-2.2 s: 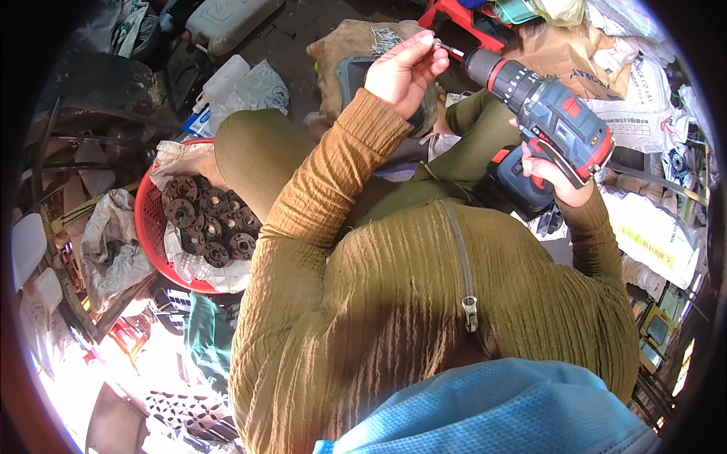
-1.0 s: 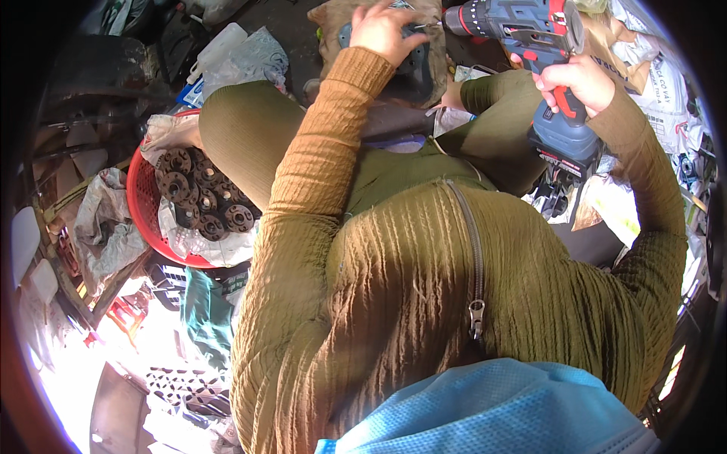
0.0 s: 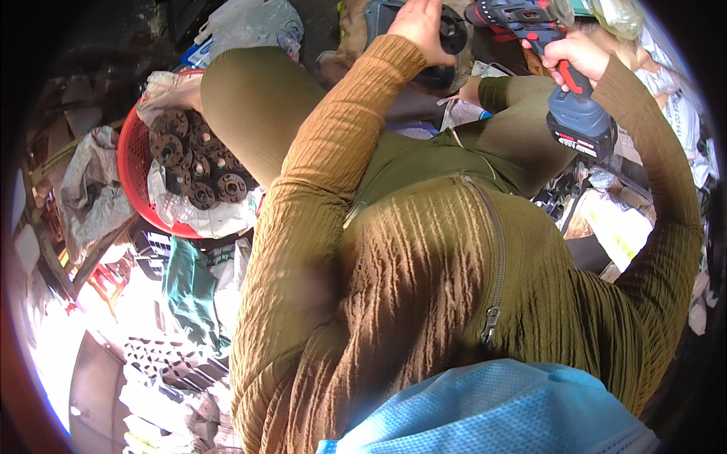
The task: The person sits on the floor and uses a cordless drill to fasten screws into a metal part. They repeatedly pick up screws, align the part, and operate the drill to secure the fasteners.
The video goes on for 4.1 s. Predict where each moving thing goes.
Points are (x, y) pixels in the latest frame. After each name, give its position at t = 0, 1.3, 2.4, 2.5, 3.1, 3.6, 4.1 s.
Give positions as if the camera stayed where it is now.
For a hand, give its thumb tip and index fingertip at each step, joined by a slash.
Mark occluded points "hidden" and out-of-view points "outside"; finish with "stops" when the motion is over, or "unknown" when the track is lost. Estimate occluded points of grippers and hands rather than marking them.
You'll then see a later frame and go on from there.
blue and red cordless drill: (551, 41) (548, 47) (544, 45) (544, 46) (522, 37) (526, 36) (602, 123)
round metal flange with holes: (445, 31) (435, 34) (427, 38) (428, 38) (429, 43) (427, 36) (415, 40)
left hand: (452, 55)/outside (445, 62)/(430, 6) (437, 62)/(424, 9) (435, 63)/(424, 11) (439, 64)/(425, 9) (438, 63)/(422, 8) outside
right hand: (548, 56)/(527, 45) (516, 40)/(523, 40) (520, 45)/(526, 44) (523, 44)/(528, 44) (520, 49)/(519, 46) (517, 48)/(510, 42) (597, 153)/(576, 114)

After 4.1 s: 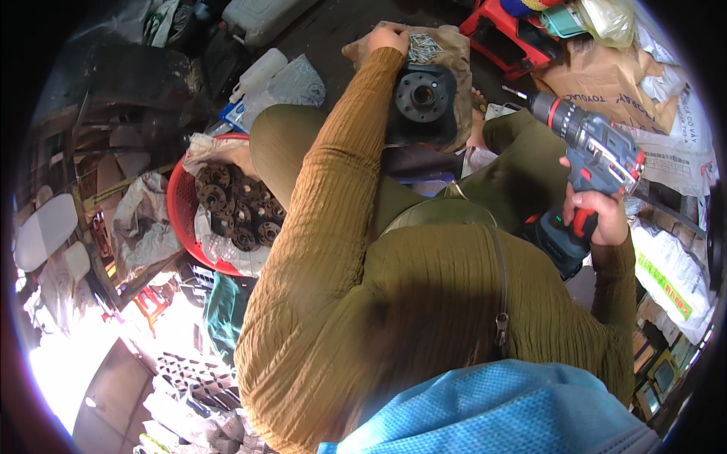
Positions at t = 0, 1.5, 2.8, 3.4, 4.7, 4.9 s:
blue and red cordless drill: (588, 161) (571, 146) (516, 109) (507, 110) (588, 171) (586, 159)
left hand: (407, 33)/(401, 30) (439, 57)/(448, 63) (437, 114)/(407, 69) (437, 114)/(409, 71) (406, 49)/(405, 44) (413, 46)/(410, 41)
right hand: (582, 197)/(563, 157) (557, 185)/(539, 138) (525, 133)/(521, 127) (512, 135)/(512, 129) (582, 208)/(565, 164) (577, 198)/(557, 153)

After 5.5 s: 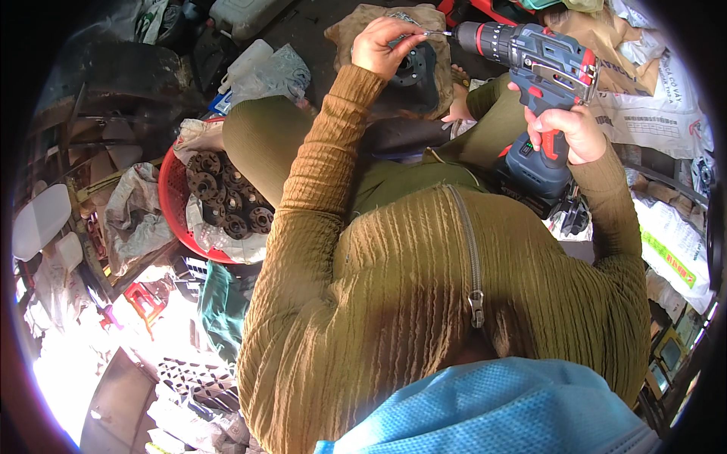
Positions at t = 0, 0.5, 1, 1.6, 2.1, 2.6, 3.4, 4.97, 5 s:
blue and red cordless drill: (543, 82) (539, 77) (484, 43) (471, 31) (467, 34) (460, 37) (556, 106) (525, 80) (525, 81)
round metal flange with holes: (407, 65) (407, 65) (407, 65) (408, 64) (412, 69) (410, 66) (396, 77) hidden hidden
left hand: (423, 39)/(418, 32) (417, 47)/(413, 30) (378, 49)/(388, 39) (403, 92)/(396, 45) (417, 91)/(400, 46) (414, 91)/(398, 46) (390, 21)/(385, 17) (397, 22)/(404, 27) (396, 23)/(404, 28)
right hand: (543, 120)/(512, 86) (541, 111)/(507, 79) (468, 53)/(470, 56) (464, 47)/(453, 41) (465, 48)/(453, 45) (450, 50)/(449, 51) (558, 124)/(532, 94) (517, 117)/(488, 77) (517, 117)/(488, 77)

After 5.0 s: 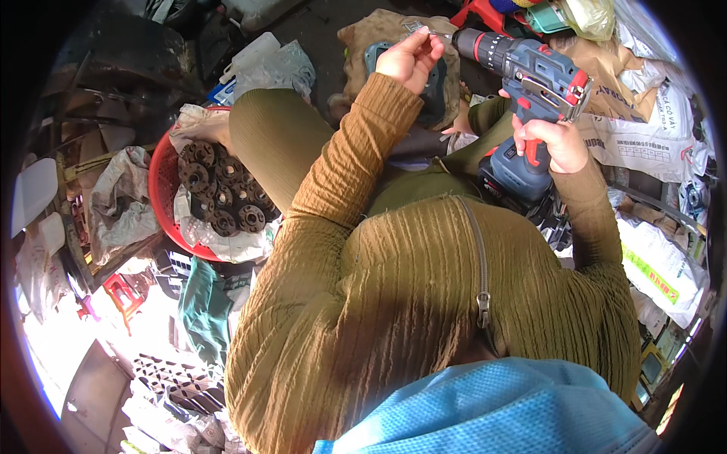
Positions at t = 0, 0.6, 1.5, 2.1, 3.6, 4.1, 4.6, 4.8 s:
blue and red cordless drill: (534, 98) (500, 76) (475, 66) (471, 66) (501, 140) stops
black rectangular housing: (407, 86) (409, 83) (417, 92) (421, 91) (564, 148) (549, 156) hidden hidden
round metal flange with holes: hidden (415, 66) (428, 73) (429, 72) (571, 140) hidden hidden hidden
small silver screw: (434, 33) (404, 70) hidden hidden hidden hidden hidden hidden
left hand: (419, 28)/(426, 34) (398, 90)/(379, 54) (429, 87)/(406, 48) (422, 77)/(409, 49) (382, 55)/(406, 11) (292, 88)/(290, 56) (369, 80)/(370, 45) (359, 70)/(356, 32)
right hand: (528, 131)/(504, 91) (499, 96)/(480, 89) (482, 86)/(482, 85) (472, 84)/(472, 84) (576, 171)/(570, 166) (562, 185)/(561, 182) (472, 8)/(468, 5) outside

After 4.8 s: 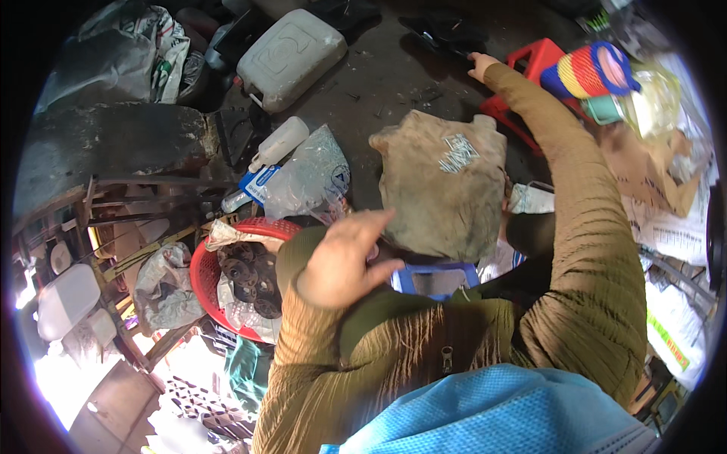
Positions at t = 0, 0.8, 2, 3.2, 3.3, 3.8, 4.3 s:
black rectangular housing: hidden (405, 86) (463, 212) (450, 215) (445, 212) stops
round metal flange with holes: hidden hidden hidden hidden hidden (311, 245) (276, 252)
left hand: (393, 266)/(389, 212) (377, 244)/(377, 197) (447, 261)/(447, 204) (445, 218)/(437, 181) (433, 211)/(417, 171) (296, 266)/(294, 263) (279, 256)/(271, 257)
right hand: (468, 75)/(467, 56) (415, 102)/(415, 93) (497, 180)/(489, 153) (493, 175)/(499, 158) (504, 165)/(505, 148) (581, 214)/(575, 202) (548, 225)/(539, 213)

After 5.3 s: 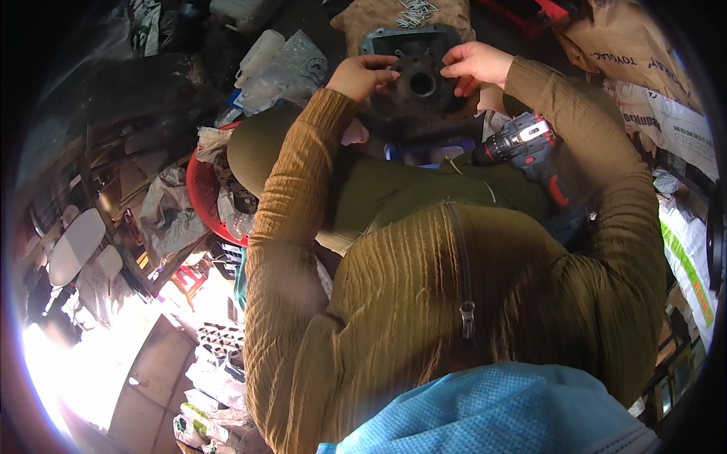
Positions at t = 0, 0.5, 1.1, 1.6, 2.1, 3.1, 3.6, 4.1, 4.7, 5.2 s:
blue and red cordless drill: (532, 153) (532, 153) (532, 153) (525, 152) (526, 160) (579, 158) (580, 156) (569, 77) (538, 56) (537, 41)
black rectangular housing: (411, 66) (411, 66) (418, 69) (386, 89) (386, 89) (386, 89) (386, 89) (386, 89) (392, 86) (373, 100)
round metal flange with holes: (418, 84) (419, 66) (418, 67) (418, 65) (418, 65) (418, 65) (418, 65) (418, 65) (427, 56) (430, 59)
small silver screw: hidden hidden hidden hidden hidden (430, 31) (433, 30) (436, 37) (427, 50) hidden
left hand: (397, 73)/(396, 63) (396, 58)/(393, 49) (393, 53)/(393, 47) (397, 18)/(395, 11) (401, 12)/(392, 8) (405, 29)/(424, 36) (410, 29)/(426, 31) (436, 80)/(374, 32) (446, 81)/(409, 26) (448, 82)/(413, 22)
right hand: (441, 73)/(439, 70) (439, 57)/(434, 53) (452, 49)/(451, 45) (539, 186)/(555, 161) (536, 199)/(538, 172) (545, 194)/(545, 142) (548, 192)/(545, 142) (564, 119)/(550, 87) (536, 85)/(527, 68) (545, 72)/(521, 51)

